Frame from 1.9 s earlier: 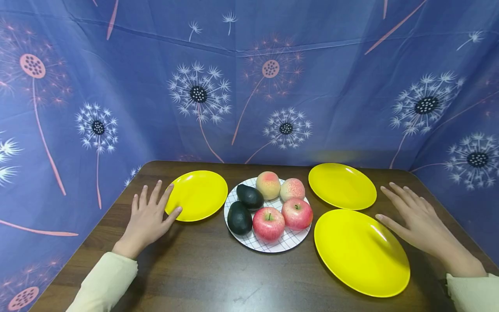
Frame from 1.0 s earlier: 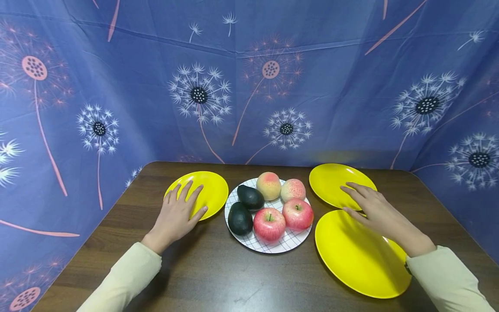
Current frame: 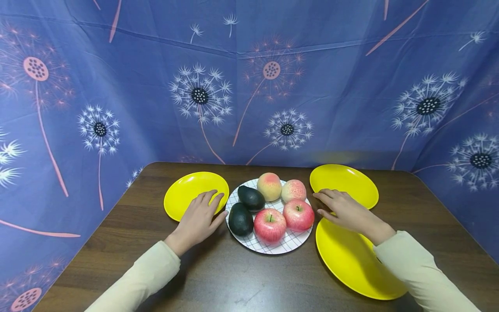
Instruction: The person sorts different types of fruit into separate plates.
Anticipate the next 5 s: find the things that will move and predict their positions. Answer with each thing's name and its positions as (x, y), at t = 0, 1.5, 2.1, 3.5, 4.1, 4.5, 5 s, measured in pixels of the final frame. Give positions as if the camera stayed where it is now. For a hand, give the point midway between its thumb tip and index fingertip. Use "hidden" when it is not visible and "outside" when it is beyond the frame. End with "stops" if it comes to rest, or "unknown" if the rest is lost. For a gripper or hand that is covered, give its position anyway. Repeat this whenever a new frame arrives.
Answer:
dark green avocado: (241, 219) (241, 219) (241, 219) (241, 220) (235, 213) (224, 203) (207, 196)
left hand: (228, 206) (250, 220) (253, 224) (251, 225) (245, 217) (234, 207) (217, 199)
right hand: (323, 206) (314, 214) stops

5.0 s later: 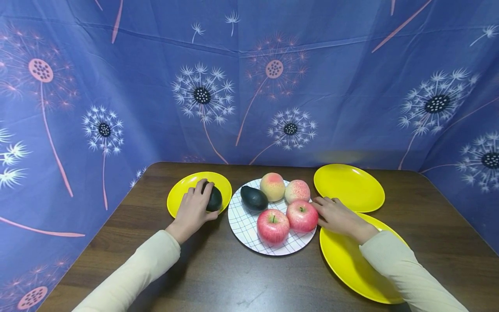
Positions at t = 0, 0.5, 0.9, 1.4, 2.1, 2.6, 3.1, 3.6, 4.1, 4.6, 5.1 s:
dark green avocado: (210, 196) (197, 193) (191, 194) (190, 195) (194, 192) stops
left hand: (220, 199) (207, 195) (201, 195) (200, 196) (201, 195) (202, 193) (212, 188) (226, 188) (240, 195) (254, 202) (261, 205)

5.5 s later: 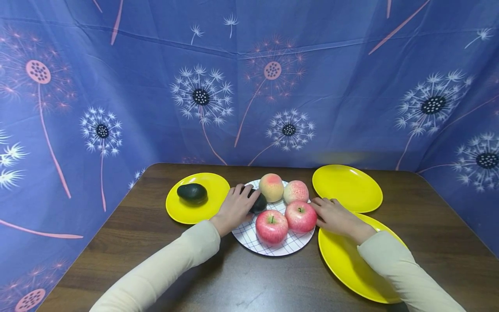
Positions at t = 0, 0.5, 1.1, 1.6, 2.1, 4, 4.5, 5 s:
dark green avocado: (253, 200) (254, 200) (250, 198) (241, 192) (228, 186) (213, 186) stops
left hand: (260, 206) (261, 206) (258, 205) (248, 196) (236, 188) (222, 187) stops

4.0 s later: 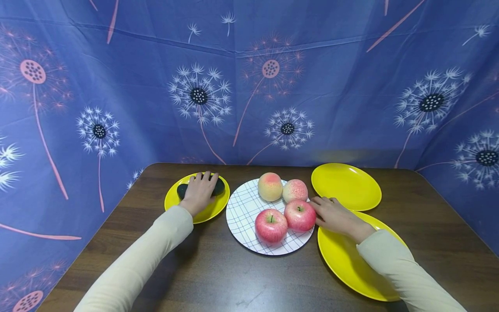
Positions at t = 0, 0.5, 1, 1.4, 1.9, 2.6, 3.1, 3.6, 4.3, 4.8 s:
left hand: (220, 187) (220, 187) (221, 187) (222, 188) (227, 186) (239, 197) (242, 207) (240, 213) (239, 218) (240, 221)

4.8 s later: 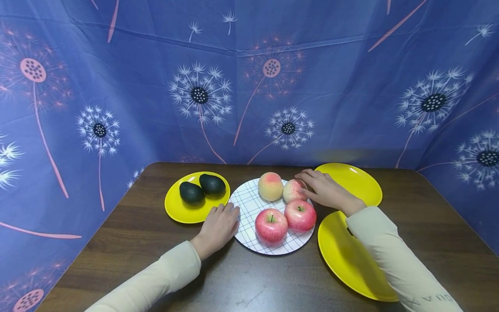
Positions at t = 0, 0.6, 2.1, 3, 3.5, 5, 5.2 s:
pale pink speckled peach: (295, 192) (295, 192) (294, 191) (301, 184) (310, 179) (350, 178) (353, 179)
right hand: (303, 186) (295, 188) (293, 189) (299, 185) (310, 178) (350, 175) (353, 175)

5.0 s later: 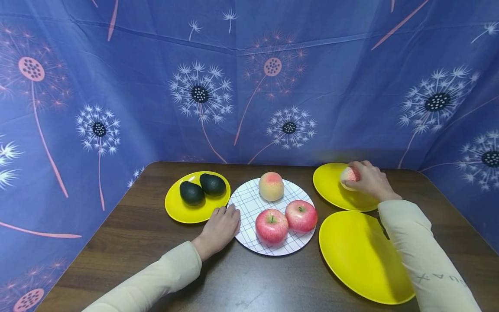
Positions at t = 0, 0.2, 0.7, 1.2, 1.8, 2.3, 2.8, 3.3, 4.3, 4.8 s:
right hand: (352, 175) (355, 175) (360, 177) (362, 176) (363, 177) (360, 173) (351, 171) (329, 173) (289, 183) (278, 187)

